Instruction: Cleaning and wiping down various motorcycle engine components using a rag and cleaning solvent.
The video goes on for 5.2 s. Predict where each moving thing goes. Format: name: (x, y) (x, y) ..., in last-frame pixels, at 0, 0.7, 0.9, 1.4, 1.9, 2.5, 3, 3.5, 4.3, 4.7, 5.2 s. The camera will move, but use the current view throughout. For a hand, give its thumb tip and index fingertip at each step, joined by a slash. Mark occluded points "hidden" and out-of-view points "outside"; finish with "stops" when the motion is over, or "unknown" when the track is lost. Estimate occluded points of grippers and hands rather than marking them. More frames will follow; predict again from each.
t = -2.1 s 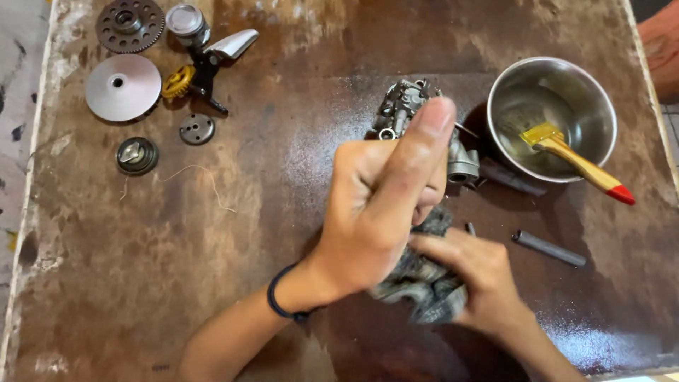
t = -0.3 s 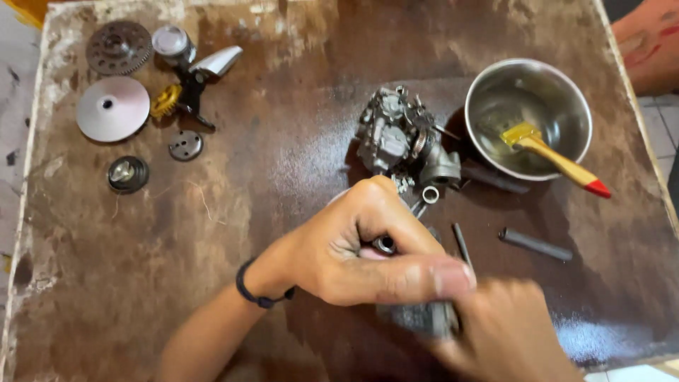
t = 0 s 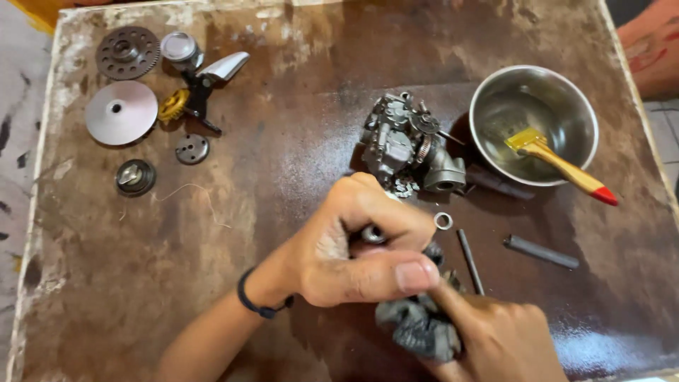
metal crankshaft with connecting rod: (373, 233) (393, 229) (385, 223) (363, 249) (347, 239) (367, 253) (353, 236) (355, 240) (356, 255) (343, 231) (349, 222)
dirty grey rag: (420, 318) (408, 337) (497, 261) (432, 253) (450, 208) (439, 277) (426, 263) (394, 282) (418, 275) (430, 292) (408, 300)
left hand: (425, 268)/(378, 272) (368, 160)/(372, 222) (364, 153)/(368, 221) (390, 161)/(387, 224) (449, 226)/(409, 274) (417, 189)/(423, 229) (403, 173)/(384, 238) (354, 173)/(334, 238) (397, 187)/(357, 249) (432, 221)/(386, 276) (415, 215)/(376, 268)
right hand: (423, 336)/(424, 252) (431, 349)/(406, 277) (496, 254)/(548, 200) (413, 304)/(413, 235) (431, 304)/(440, 268) (416, 334)/(417, 249) (404, 288)/(419, 234) (386, 351)/(368, 279) (413, 313)/(408, 234) (417, 312)/(430, 261) (410, 325)/(415, 265)

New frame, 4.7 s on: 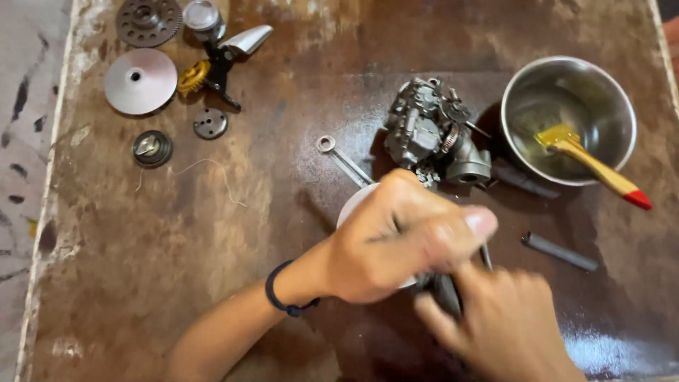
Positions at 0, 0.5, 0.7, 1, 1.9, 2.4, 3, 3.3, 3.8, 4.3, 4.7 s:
metal crankshaft with connecting rod: (371, 225) (378, 216) (397, 242) (376, 219) (383, 235) (392, 242) (415, 234) (417, 237) (406, 244) (410, 235) (408, 221)
dirty grey rag: (443, 292) (421, 298) (430, 325) (457, 242) (483, 273) (474, 235) (438, 294) (451, 267) (412, 324) (430, 263) (430, 266)
left hand: (467, 220)/(411, 273) (449, 213)/(402, 264) (448, 199)/(398, 258) (468, 203)/(431, 257) (446, 175)/(396, 242) (439, 169)/(382, 230) (452, 174)/(420, 260) (438, 161)/(366, 246) (398, 198)/(406, 247) (428, 170)/(462, 104) (391, 93)/(482, 76)
right hand: (429, 311)/(444, 260) (423, 323)/(430, 263) (446, 350)/(436, 273) (445, 248)/(458, 205) (414, 270)/(418, 243) (455, 232)/(457, 215) (427, 321)/(432, 252) (434, 280)/(441, 238) (406, 360)/(384, 288) (426, 300)/(425, 215) (418, 300)/(428, 208)

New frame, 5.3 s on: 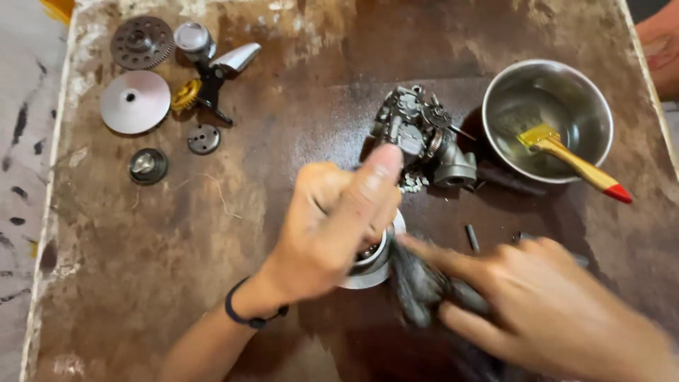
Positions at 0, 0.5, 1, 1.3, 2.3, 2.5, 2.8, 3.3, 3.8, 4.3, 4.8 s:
metal crankshaft with connecting rod: (369, 249) (336, 248) (338, 268) (329, 265) (348, 274) (346, 272) (351, 264) (362, 277) (341, 260) (344, 265) (345, 259)
dirty grey rag: (430, 289) (394, 261) (403, 258) (402, 277) (411, 298) (409, 286) (420, 291) (425, 298) (417, 304) (413, 323) (424, 270)
left hand: (377, 166)/(348, 244) (349, 142)/(319, 222) (348, 184)/(311, 262) (331, 166)/(299, 246) (397, 202)/(361, 275) (407, 193)/(366, 267) (422, 221)/(370, 283) (430, 212)/(380, 269) (425, 214)/(391, 282) (417, 206)/(368, 276) (414, 200)/(399, 270)
right hand: (460, 311)/(436, 240) (413, 298)/(403, 242) (410, 290)/(398, 230) (423, 338)/(396, 257) (408, 334)/(412, 257) (406, 329)/(410, 255) (409, 314)/(427, 269) (410, 306)/(426, 263) (429, 325)/(418, 264) (450, 316)/(460, 262) (404, 281)/(414, 258)

